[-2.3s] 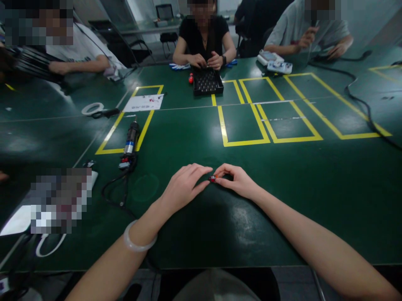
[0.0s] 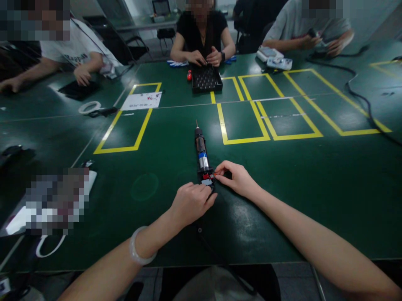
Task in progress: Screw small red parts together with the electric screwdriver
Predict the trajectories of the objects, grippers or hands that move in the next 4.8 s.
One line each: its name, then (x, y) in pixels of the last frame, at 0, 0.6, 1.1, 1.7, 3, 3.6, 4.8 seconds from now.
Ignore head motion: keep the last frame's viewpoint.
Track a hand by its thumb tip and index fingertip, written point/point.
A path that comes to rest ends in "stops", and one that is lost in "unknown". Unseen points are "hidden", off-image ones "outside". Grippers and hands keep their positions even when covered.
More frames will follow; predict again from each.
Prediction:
black corded electric screwdriver: (202, 156) (201, 148) (173, 142) (122, 140) (124, 143) (124, 143) (167, 150)
left hand: (216, 194)/(207, 198) (215, 176)/(215, 170) (182, 170)/(182, 168) (130, 159)/(118, 152) (209, 183)/(216, 173) (206, 181)/(205, 178) (190, 172)/(183, 174)

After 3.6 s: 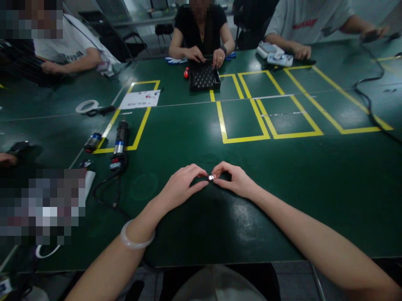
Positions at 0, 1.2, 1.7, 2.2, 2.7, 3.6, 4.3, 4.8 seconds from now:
black corded electric screwdriver: (121, 143) (165, 150) (199, 156) (199, 155) (199, 149) (137, 135) (117, 137) (117, 140)
small red switch part: (211, 178) (212, 174) (212, 175) (211, 176) hidden hidden hidden (195, 159)
left hand: (205, 180)/(205, 177) (190, 171)/(182, 173) (213, 194)/(206, 195) (213, 195)/(206, 198) (213, 176)/(211, 163) (149, 159)/(147, 155) (128, 157)/(116, 156) (194, 161)/(199, 155)
right hand: (214, 181)/(213, 176) (217, 176)/(215, 172) (217, 177)/(215, 173) (217, 177)/(215, 176) (221, 176)/(211, 177) (224, 173)/(213, 166) (223, 174)/(213, 168) (220, 174)/(213, 170)

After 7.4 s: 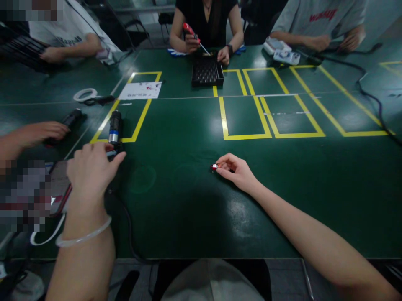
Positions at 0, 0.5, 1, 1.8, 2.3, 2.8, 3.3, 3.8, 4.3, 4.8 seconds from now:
black corded electric screwdriver: (115, 131) (123, 132) (172, 141) (200, 150) (197, 147) (201, 145) (173, 136) (131, 124) (130, 125) (130, 128)
small red switch part: (214, 167) (214, 169) (213, 167) (210, 170) (207, 169) (204, 171) (172, 158) (171, 154) (169, 150) (168, 146)
left hand: (129, 152)/(117, 150) (145, 153)/(135, 158) (194, 167)/(185, 172) (209, 188)/(200, 189) (203, 176)/(197, 176) (209, 171)/(208, 159) (178, 160)/(177, 150) (142, 145)/(134, 134) (143, 145)/(131, 141) (164, 140)/(167, 142)
right hand: (216, 170)/(217, 166) (216, 172)/(216, 167) (217, 171)/(215, 165) (215, 174)/(212, 169) (215, 174)/(210, 167) (216, 178)/(211, 169) (215, 178)/(211, 170) (216, 177)/(211, 172) stops

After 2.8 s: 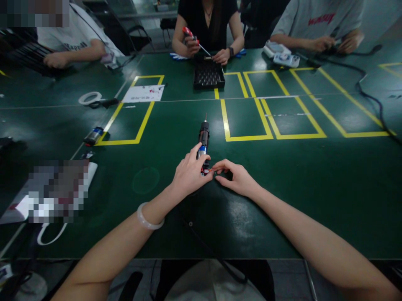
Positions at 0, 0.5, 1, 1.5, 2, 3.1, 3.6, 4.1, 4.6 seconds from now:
black corded electric screwdriver: (203, 145) (176, 137) (135, 126) (134, 127) stops
small red switch part: (207, 171) (175, 159) (173, 155) (172, 151) (171, 147) (216, 170) stops
left hand: (211, 172)/(210, 160) (181, 160)/(179, 151) (145, 146)/(137, 136) (146, 146)/(134, 143) (167, 141)/(170, 143) (216, 173)/(215, 170) stops
right hand: (218, 178)/(213, 170) (218, 178)/(213, 170) (218, 177)/(213, 173) (218, 177)/(214, 175) (218, 176)/(213, 175) stops

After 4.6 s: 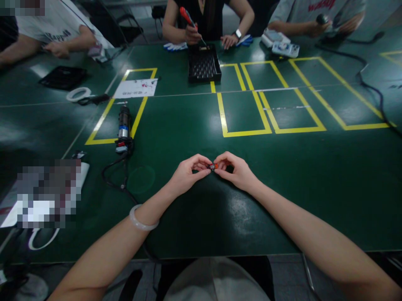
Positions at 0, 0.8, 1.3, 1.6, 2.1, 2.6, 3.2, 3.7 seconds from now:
black corded electric screwdriver: (124, 128) (124, 128) (124, 128) (124, 128) (124, 128) (124, 126) (137, 131) (192, 144)
left hand: (212, 171)/(211, 165) (211, 171)/(212, 164) (212, 168)/(212, 167) (212, 168)/(211, 172) (211, 170)/(210, 164) (135, 138)/(127, 142) (159, 151)/(150, 158) (206, 182)/(197, 186)
right hand: (216, 171)/(215, 166) (215, 172)/(214, 167) (215, 167)/(215, 171) (216, 164)/(218, 175) (215, 170)/(213, 166) (219, 168)/(216, 162) stops

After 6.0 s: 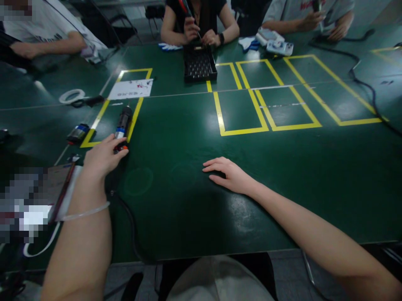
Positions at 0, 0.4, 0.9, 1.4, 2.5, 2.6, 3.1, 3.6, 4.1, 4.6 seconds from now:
small red switch part: (124, 148) (122, 149) (170, 145) (208, 166) (209, 168) (209, 168) (208, 170) (209, 166) stops
left hand: (129, 149)/(124, 139) (127, 150)/(118, 148) (170, 146)/(174, 143) (208, 169)/(210, 155) (209, 172)/(208, 166) (208, 173)/(209, 169) (209, 175)/(211, 170) (209, 172)/(209, 162) (207, 170)/(207, 165) (190, 158)/(190, 149)
right hand: (211, 177)/(202, 172) (210, 177)/(203, 173) (213, 170)/(206, 168) (212, 167)/(210, 165) (212, 171)/(210, 167) (211, 173)/(209, 168) (210, 175)/(204, 169) (210, 167)/(213, 165) (211, 171)/(213, 164) (216, 168)/(213, 164)

